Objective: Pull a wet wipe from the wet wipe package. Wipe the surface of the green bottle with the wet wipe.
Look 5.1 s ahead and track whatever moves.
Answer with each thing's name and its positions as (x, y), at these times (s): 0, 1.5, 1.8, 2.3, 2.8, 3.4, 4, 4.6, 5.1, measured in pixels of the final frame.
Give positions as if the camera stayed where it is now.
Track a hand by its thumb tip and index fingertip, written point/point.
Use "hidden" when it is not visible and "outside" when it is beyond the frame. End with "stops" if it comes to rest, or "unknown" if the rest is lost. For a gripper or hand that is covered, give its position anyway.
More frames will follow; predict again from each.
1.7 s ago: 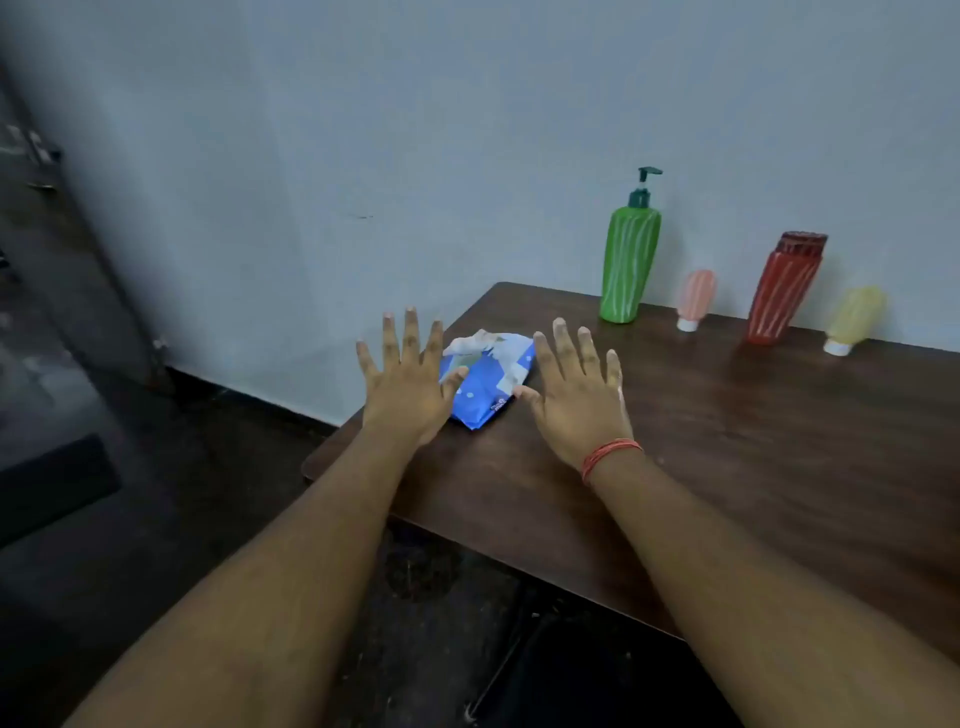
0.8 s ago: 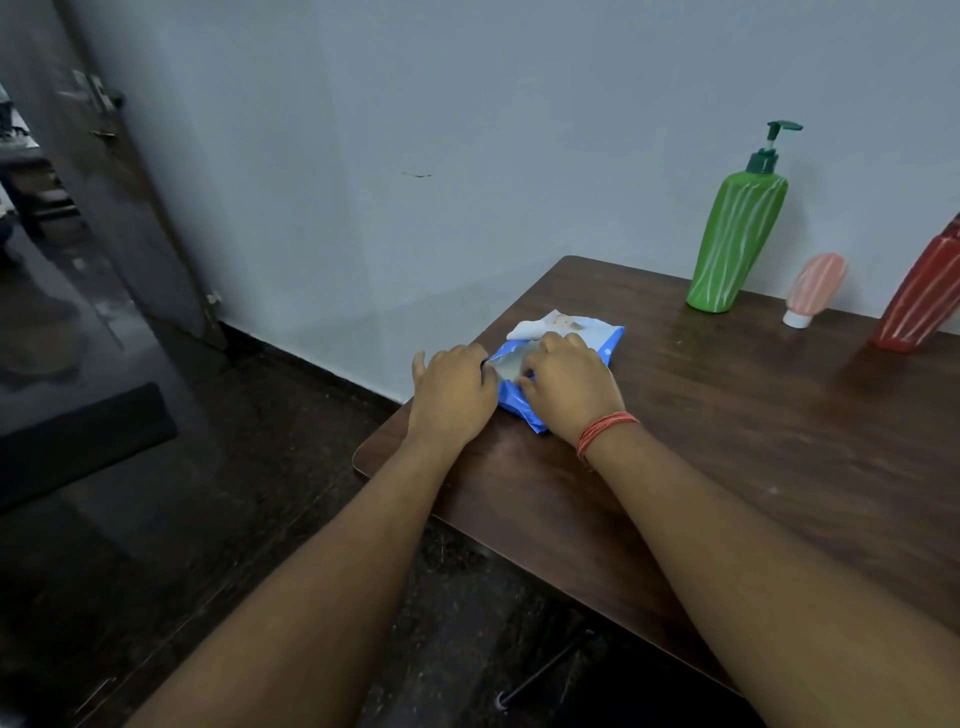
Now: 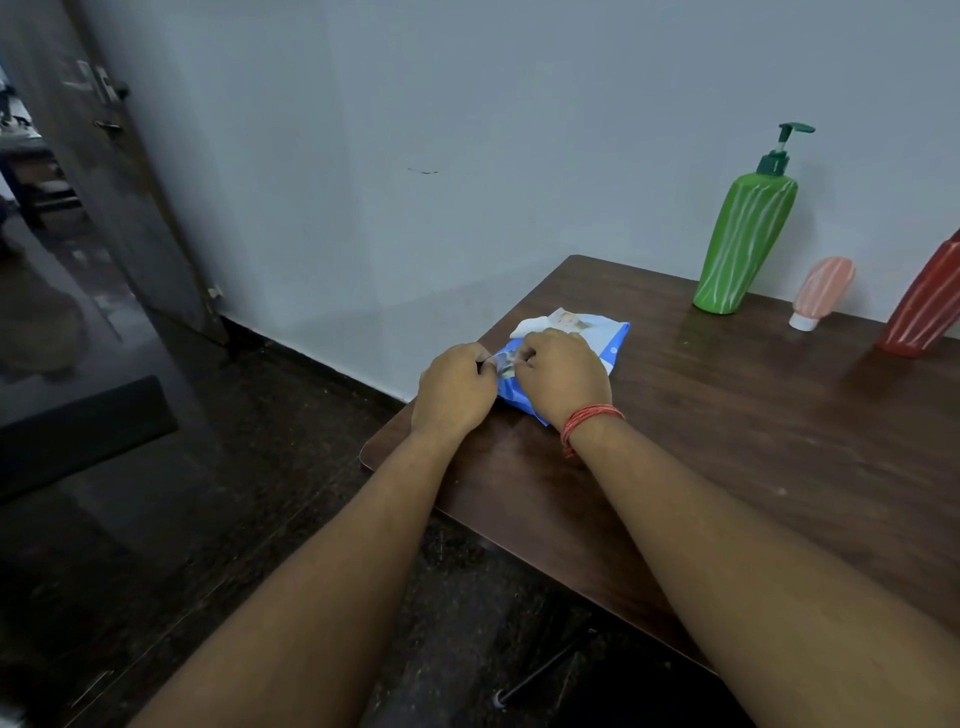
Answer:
blue and white wet wipe package: (540, 354) (554, 374) (554, 371) (540, 366) stops
white wet wipe: (509, 363) (591, 301) (655, 306) (792, 388) (950, 437) (893, 427) (913, 430) (915, 429) (932, 440)
left hand: (485, 357)/(490, 376) (505, 363)/(492, 367) (508, 361)/(493, 363) (637, 355)/(632, 348) (917, 410)/(931, 425) (873, 394)/(859, 357) (896, 416)/(919, 381) (889, 381)/(894, 393) (850, 379)/(853, 360)
right hand: (533, 350)/(525, 362) (631, 285)/(633, 284) (685, 279)/(688, 271) (829, 344)/(837, 341) outside outside/(948, 399) (952, 432)/outside outside/(957, 411) (950, 420)/(930, 419)

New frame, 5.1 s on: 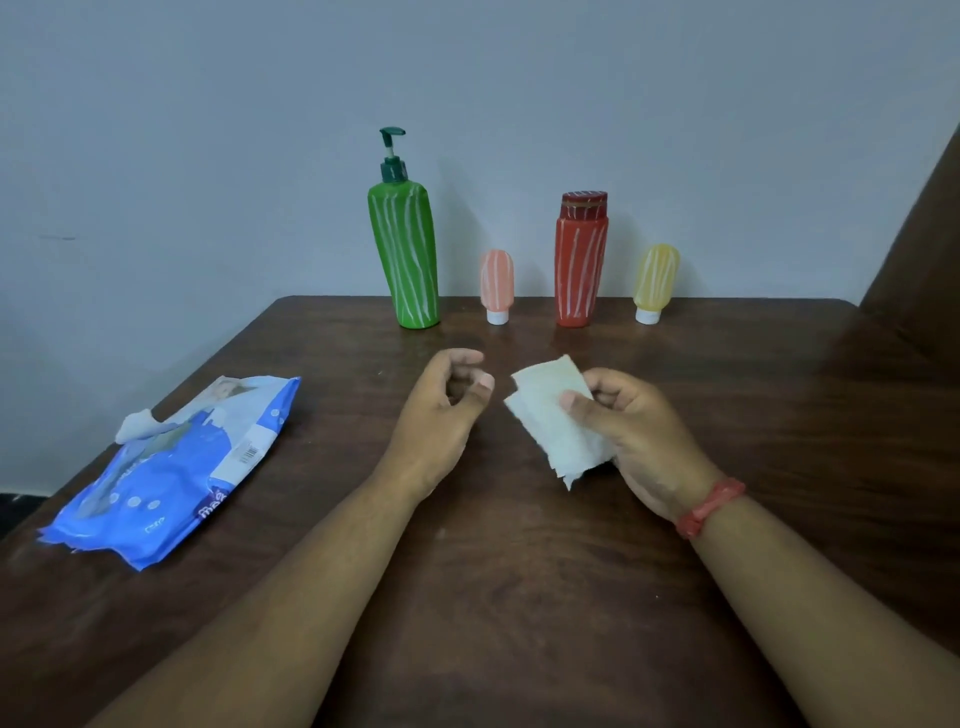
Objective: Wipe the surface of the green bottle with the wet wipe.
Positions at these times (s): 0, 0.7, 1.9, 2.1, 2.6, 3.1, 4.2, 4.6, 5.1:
white wet wipe: (558, 417) (572, 389) (610, 378) (649, 346) (616, 326) (616, 336) (629, 327) (666, 313) (649, 316)
green pump bottle: (403, 245) (402, 236) (550, 366) (571, 380) (562, 380) (565, 384) (568, 386) (592, 395) (594, 397)
left hand: (487, 376)/(486, 355) (439, 306)/(385, 280) (546, 459)/(539, 406) (554, 466)/(547, 401) (555, 465)/(547, 396) (556, 469)/(546, 398) (550, 475)/(550, 404) (560, 484)/(561, 409) (571, 484)/(559, 403)
right hand: (563, 394)/(554, 396) (582, 374)/(578, 354) (619, 355)/(611, 348) (662, 326)/(657, 314) (639, 351)/(622, 311) (631, 349)/(623, 330) (654, 343)/(647, 295) (698, 316)/(687, 301) (681, 325)/(665, 301)

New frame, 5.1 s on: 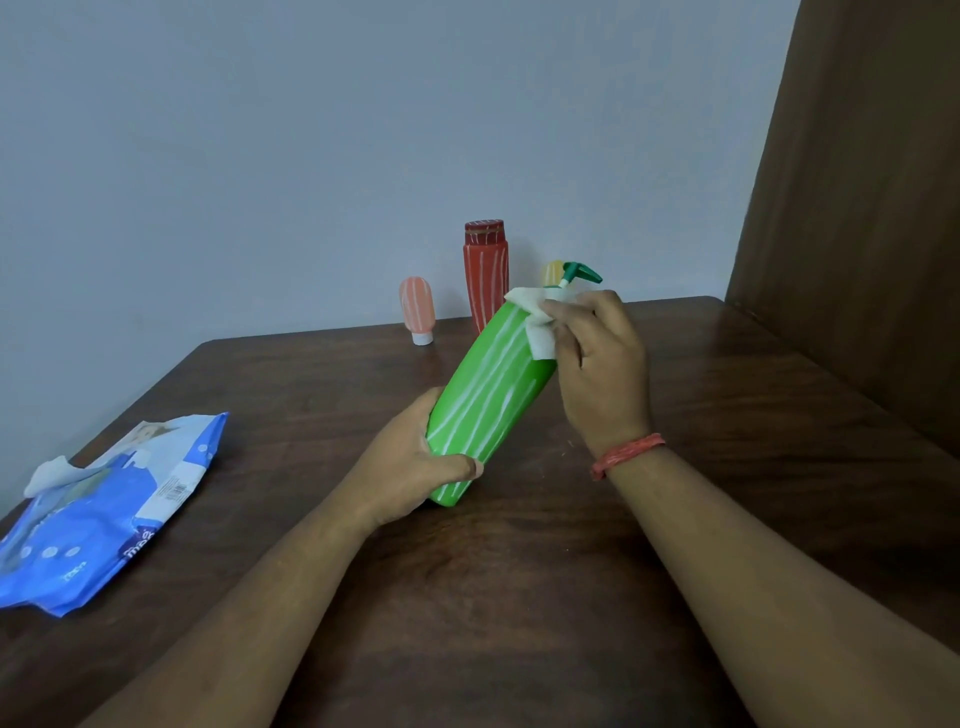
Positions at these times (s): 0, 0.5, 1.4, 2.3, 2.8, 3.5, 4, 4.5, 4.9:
white wet wipe: (537, 317) (557, 324) (519, 340) (504, 348) (477, 382) (482, 375) (468, 381) (443, 411) (454, 393)
green pump bottle: (494, 386) (488, 381) (472, 380) (473, 381) (461, 376) (461, 376) (446, 368) stops
left hand: (488, 468)/(474, 401) (473, 467)/(468, 403) (471, 458)/(461, 398) (470, 457)/(461, 398) (463, 451)/(456, 397) (458, 450)/(456, 400) (445, 436)/(450, 397) (443, 437)/(447, 396) (433, 406)/(446, 390)
right hand: (562, 321)/(548, 304) (573, 329)/(561, 328) (546, 340)/(532, 329) (533, 347)/(516, 337) (507, 376)/(490, 367) (506, 372)/(491, 363) (500, 380)/(480, 368) (468, 405)/(453, 393) (476, 395)/(465, 381)

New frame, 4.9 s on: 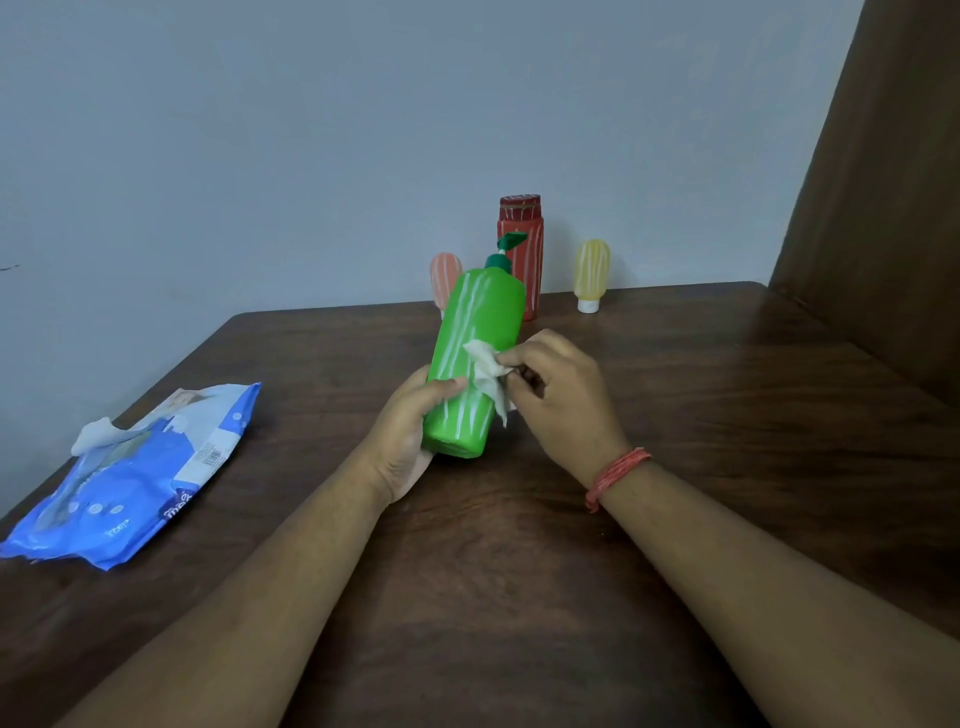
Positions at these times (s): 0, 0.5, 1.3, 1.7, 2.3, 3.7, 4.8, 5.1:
white wet wipe: (487, 371) (459, 410) (450, 424) (457, 403) (498, 357) (573, 294) (536, 311) (523, 323)
green pump bottle: (477, 348) (465, 343) (454, 337) (478, 340) (498, 353) (529, 369) (522, 367) (519, 367)
left hand: (466, 382)/(479, 368) (435, 361)/(465, 363) (421, 356)/(456, 361) (447, 363)/(471, 369) (470, 370)/(485, 375) (509, 391)/(514, 373) (503, 391)/(510, 376) (502, 391)/(508, 380)
right hand: (510, 373)/(499, 359) (475, 405)/(471, 395) (469, 419)/(462, 414) (476, 400)/(473, 397) (516, 362)/(514, 363) (598, 300)/(590, 285) (563, 322)/(558, 313) (556, 324)/(541, 310)

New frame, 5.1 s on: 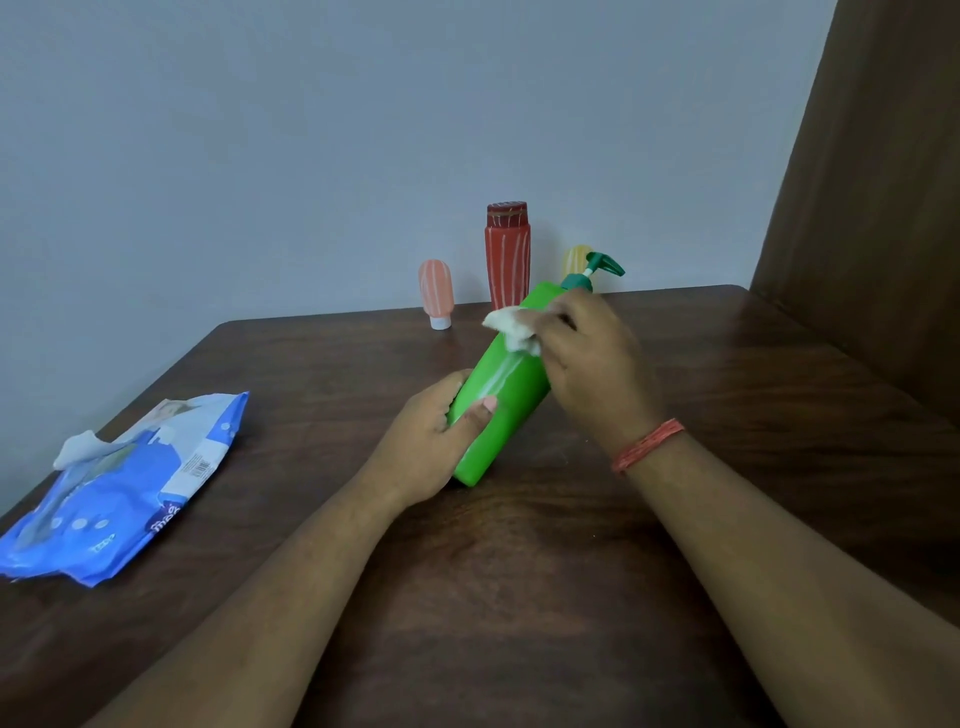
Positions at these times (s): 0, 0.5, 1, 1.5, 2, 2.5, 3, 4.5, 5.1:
white wet wipe: (513, 329) (488, 354) (491, 350) (490, 349) (509, 341) (488, 356) (488, 349) (441, 395) (450, 401)
green pump bottle: (510, 372) (508, 370) (508, 369) (510, 370) (504, 365) (502, 364) (493, 351) (473, 352) (456, 353)
left hand: (493, 396)/(499, 385) (489, 394)/(495, 390) (487, 393)/(493, 387) (488, 393)/(494, 383) (484, 390)/(488, 382) (487, 384)/(489, 376) (458, 366)/(489, 353) (445, 385)/(466, 353) (422, 372)/(450, 356)
right hand: (545, 329)/(531, 315) (517, 363)/(505, 344) (518, 360)/(506, 348) (520, 362)/(504, 345) (535, 348)/(523, 340) (516, 353)/(501, 340) (520, 346)/(501, 329) (467, 391)/(446, 387) (472, 399)/(460, 400)

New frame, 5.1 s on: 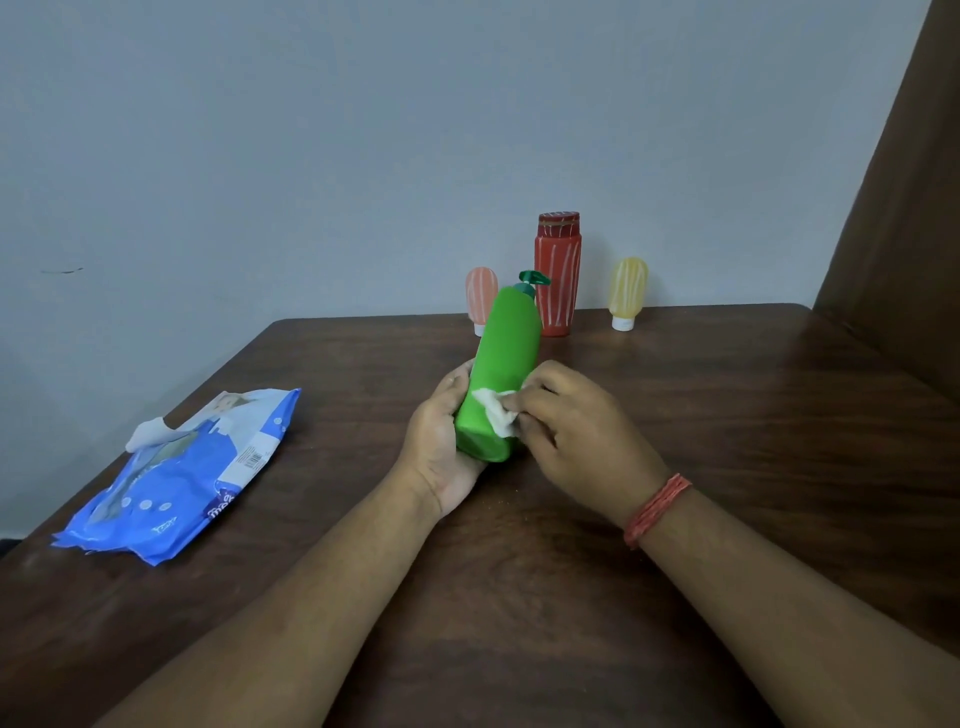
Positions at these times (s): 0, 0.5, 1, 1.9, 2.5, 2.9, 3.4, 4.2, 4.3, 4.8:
white wet wipe: (497, 410) (478, 425) (491, 411) (553, 361) (626, 317) (630, 316) (606, 319) (585, 328) (545, 354) (494, 410)
green pump bottle: (502, 362) (489, 353) (477, 344) (522, 349) (550, 371) (550, 374) (559, 386) (564, 394) (554, 389) (550, 360)
left hand: (468, 379)/(496, 365) (444, 371)/(497, 380) (432, 356)/(495, 365) (472, 363)/(527, 372) (509, 383)/(541, 387) (509, 383)/(541, 390) (523, 394)/(549, 401) (529, 392)/(552, 406) (511, 377)/(551, 400) (447, 354)/(532, 388)
right hand: (519, 410)/(506, 409) (506, 423)/(490, 419) (515, 415)/(501, 408) (566, 369)/(561, 368) (632, 326)/(628, 319) (636, 328)/(629, 311) (628, 332)/(621, 313) (613, 339)/(602, 327) (580, 365)/(566, 354) (520, 412)/(497, 400)

